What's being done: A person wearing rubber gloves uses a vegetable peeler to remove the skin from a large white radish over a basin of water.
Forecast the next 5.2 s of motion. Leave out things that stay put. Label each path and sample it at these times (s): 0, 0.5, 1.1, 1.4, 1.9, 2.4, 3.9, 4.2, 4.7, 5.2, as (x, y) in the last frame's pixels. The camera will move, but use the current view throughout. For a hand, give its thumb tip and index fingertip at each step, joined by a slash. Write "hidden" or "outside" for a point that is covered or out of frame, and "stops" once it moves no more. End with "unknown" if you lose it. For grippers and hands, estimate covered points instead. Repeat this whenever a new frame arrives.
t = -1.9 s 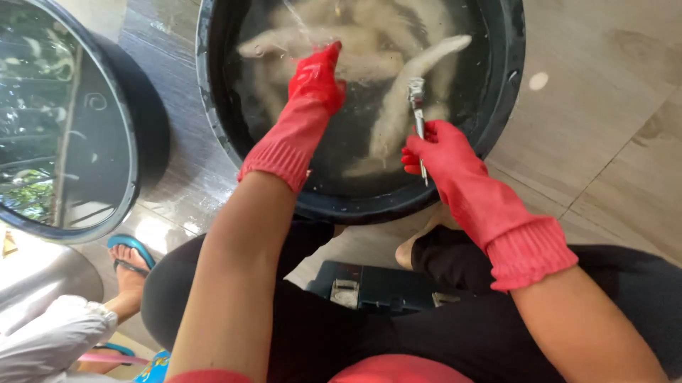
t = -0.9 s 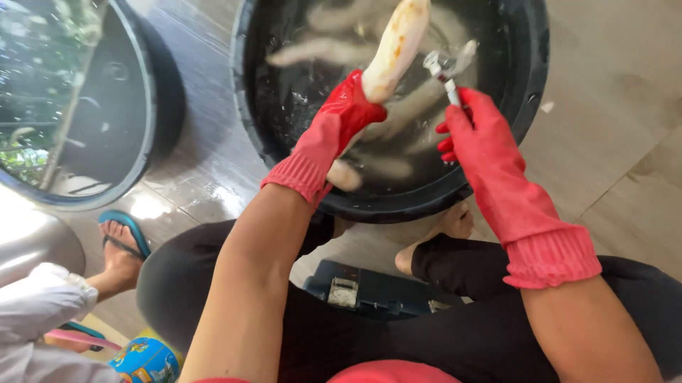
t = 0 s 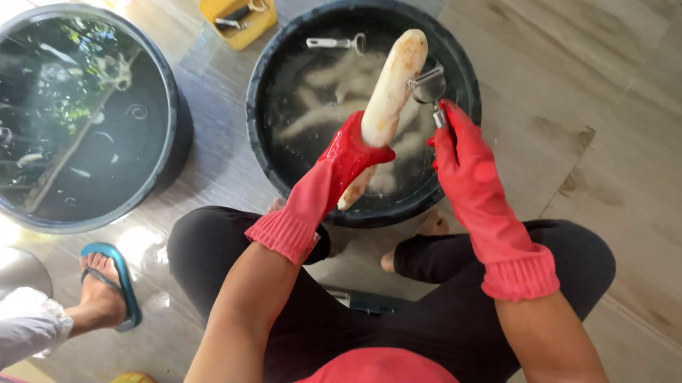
large white radish: (383, 115) (374, 117) (382, 118) (383, 122) (381, 122) (385, 118) (361, 94) (359, 95) (371, 103) (381, 97)
metal vegetable peeler: (435, 104) (423, 89) (438, 69) (430, 77) (441, 93) (440, 74) (389, 116) (400, 116) (408, 114) (403, 130)
left hand: (408, 153)/(374, 142) (359, 209)/(340, 196) (388, 198)/(369, 194) (405, 190)/(387, 188) (415, 160)/(402, 148) (388, 132)/(396, 114) (353, 87)/(359, 78) (360, 102)/(344, 81) (394, 99)/(384, 138) (376, 91)/(377, 79)
right hand: (443, 130)/(443, 104) (432, 113)/(427, 101) (450, 96)/(445, 80) (433, 106)/(436, 83) (454, 101)/(432, 95) (446, 102)/(442, 82) (394, 150)/(396, 118) (407, 147)/(409, 116) (412, 147)/(416, 114) (400, 171)/(406, 141)

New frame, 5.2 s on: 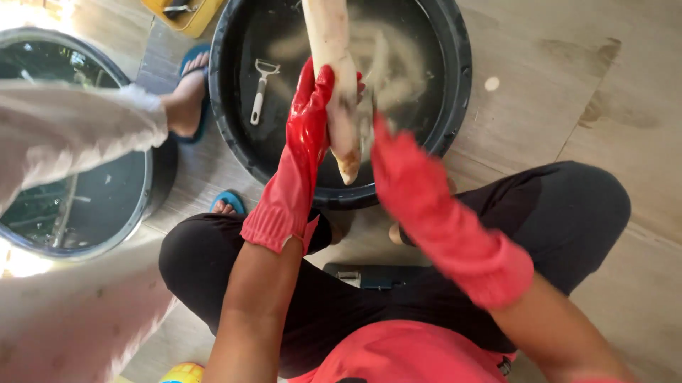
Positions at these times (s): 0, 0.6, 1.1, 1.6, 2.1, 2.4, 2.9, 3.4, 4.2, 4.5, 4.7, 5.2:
large white radish: (338, 72) (348, 96) (361, 104) (337, 101) (348, 110) (343, 100) (332, 105) (333, 121) (315, 114) (315, 113) (320, 115) (287, 91)
metal vegetable peeler: (373, 104) (401, 32) (403, 54) (362, 120) (388, 89) (370, 103) (370, 111) (379, 79) (356, 140) (348, 150) (347, 106) (334, 147)
left hand: (326, 69)/(332, 50) (369, 117)/(343, 81) (410, 132)/(366, 134) (363, 121)/(347, 118) (354, 133)/(326, 96) (353, 121)/(327, 96) (358, 106)/(327, 83) (333, 101)/(346, 96) (304, 84)/(332, 92) (302, 81)/(333, 97) (296, 72)/(335, 91) (271, 68)/(276, 56)
right hand: (377, 150)/(378, 115) (412, 80)/(414, 39) (401, 102)/(408, 70) (370, 142)/(372, 115) (385, 124)/(395, 93) (372, 132)/(378, 107) (377, 130)/(378, 114) (384, 110)/(385, 83) (366, 143)/(363, 122) (355, 157)/(352, 142) (358, 139)/(353, 119) (354, 182)/(346, 148)

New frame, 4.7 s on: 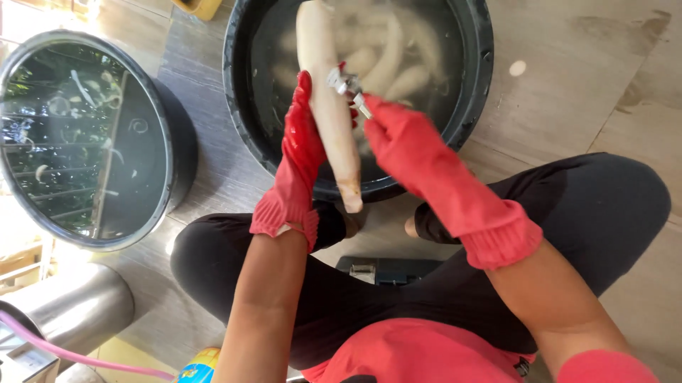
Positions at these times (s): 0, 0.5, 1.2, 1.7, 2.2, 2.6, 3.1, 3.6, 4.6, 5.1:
large white radish: (328, 106) (294, 84) (254, 61) (247, 65) (241, 68) (266, 70) (333, 88) (357, 87) (340, 90) (315, 75)
metal vegetable peeler: (355, 96) (344, 139) (332, 96) (331, 116) (352, 133) (356, 130) (364, 88) (391, 31) (367, 69) (363, 72)
left hand: (302, 63)/(344, 81) (275, 60)/(282, 48) (211, 27)/(223, 7) (177, 34)/(220, 15) (182, 32)/(224, 18) (230, 25)/(267, 24) (321, 56)/(330, 58) (338, 54)/(331, 43) (319, 47)/(339, 58) (306, 41)/(322, 50)
right hand: (367, 130)/(362, 109) (365, 175)/(356, 139) (361, 129)/(344, 90) (361, 145)/(358, 142) (375, 156)/(358, 122) (376, 151)/(361, 113) (376, 115)/(374, 92) (390, 85)/(395, 43) (375, 106)/(374, 68) (366, 129)/(362, 94)

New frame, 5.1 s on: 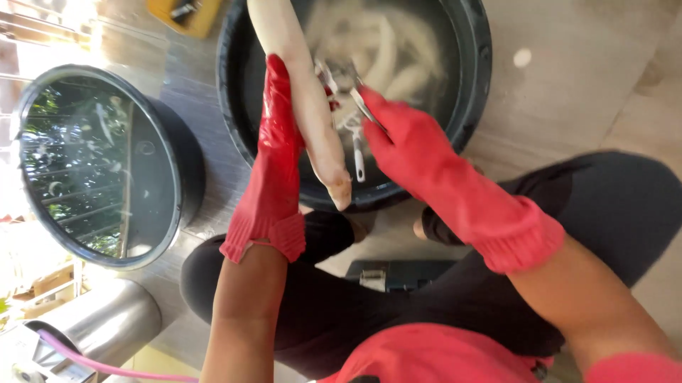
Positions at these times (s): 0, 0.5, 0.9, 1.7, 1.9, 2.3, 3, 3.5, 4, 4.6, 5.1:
large white radish: (307, 96) (284, 92) (271, 87) (258, 86) (219, 81) (232, 84) (203, 89) (270, 90) (306, 91) (304, 93) (326, 100)
metal vegetable peeler: (353, 91) (347, 149) (345, 131) (327, 131) (350, 148) (333, 139) (349, 150) (332, 113) (332, 96) (357, 113) (347, 91)
left hand: (294, 64)/(312, 70) (252, 53)/(263, 48) (239, 49)/(232, 42) (198, 60)/(253, 49) (168, 64)/(210, 52) (179, 69)/(179, 64) (147, 81)/(160, 50) (226, 59)/(265, 49) (268, 60)/(309, 54) (284, 58)/(293, 51) (295, 61)/(319, 56)
right hand: (361, 148)/(354, 112) (363, 170)/(353, 135) (361, 167)/(351, 132) (349, 163)/(334, 122) (373, 180)/(356, 155) (360, 171)/(343, 140) (376, 175)/(361, 162) (356, 145)/(347, 108) (355, 142)/(344, 102) (372, 148)/(361, 111) (361, 133)/(355, 92)

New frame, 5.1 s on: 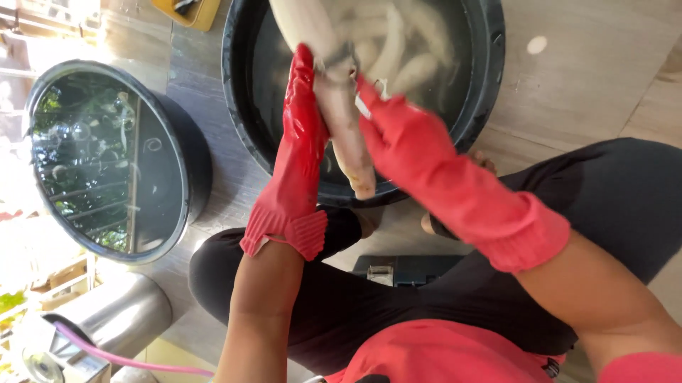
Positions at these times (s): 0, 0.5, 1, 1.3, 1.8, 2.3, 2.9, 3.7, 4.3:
large white radish: (330, 90) (325, 88) (298, 81) (301, 86) (256, 83) (237, 81) (218, 80) (226, 76) (207, 89)
metal vegetable peeler: (352, 81) (364, 83) (356, 139) (341, 110) (358, 152) (366, 150) (378, 137) (375, 147) (372, 140)
left hand: (297, 49)/(323, 44) (293, 46)/(334, 54) (272, 40)/(299, 32) (267, 46)/(293, 25) (195, 49)/(235, 31) (195, 44)/(209, 38) (150, 57)/(207, 41) (170, 50)/(220, 37) (126, 76)/(149, 30)
right hand: (366, 124)/(361, 82) (379, 122)/(371, 85) (375, 162)/(363, 126) (360, 148)/(353, 108) (380, 176)/(366, 139) (391, 173)/(370, 149) (406, 157)/(381, 127) (397, 169)/(376, 133) (402, 164)/(377, 132)

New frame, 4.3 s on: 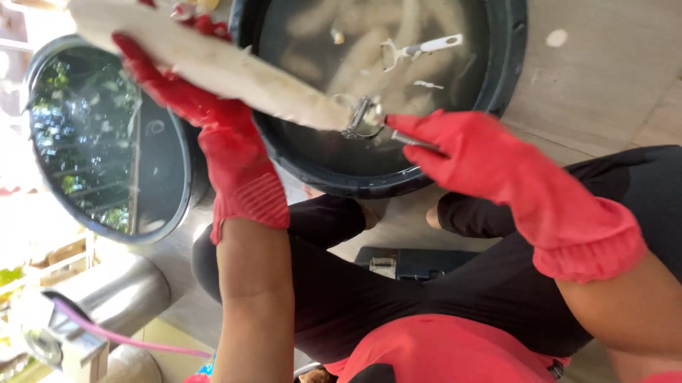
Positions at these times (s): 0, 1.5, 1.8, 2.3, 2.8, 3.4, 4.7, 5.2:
large white radish: (213, 66) (290, 67) (329, 74) (326, 69) (348, 83) (362, 67) (338, 76) (325, 79)
metal vegetable peeler: (384, 127) (397, 64) (369, 108) (376, 116) (416, 64) (422, 46) (418, 81) (382, 100)
left hand: (129, 46)/outside (236, 27)/(286, 23) (289, 31)/(299, 10) (289, 23)/(292, 6) (392, 84)/(355, 64) (373, 97)/(354, 72) (330, 120)/(333, 51) (363, 116)/(347, 63)
right hand: (413, 153)/(388, 119) (417, 100)/(411, 54) (390, 140)/(376, 100) (392, 141)/(382, 106) (421, 99)/(422, 60) (425, 90)/(427, 55) (439, 98)/(428, 69) (397, 122)/(395, 94)

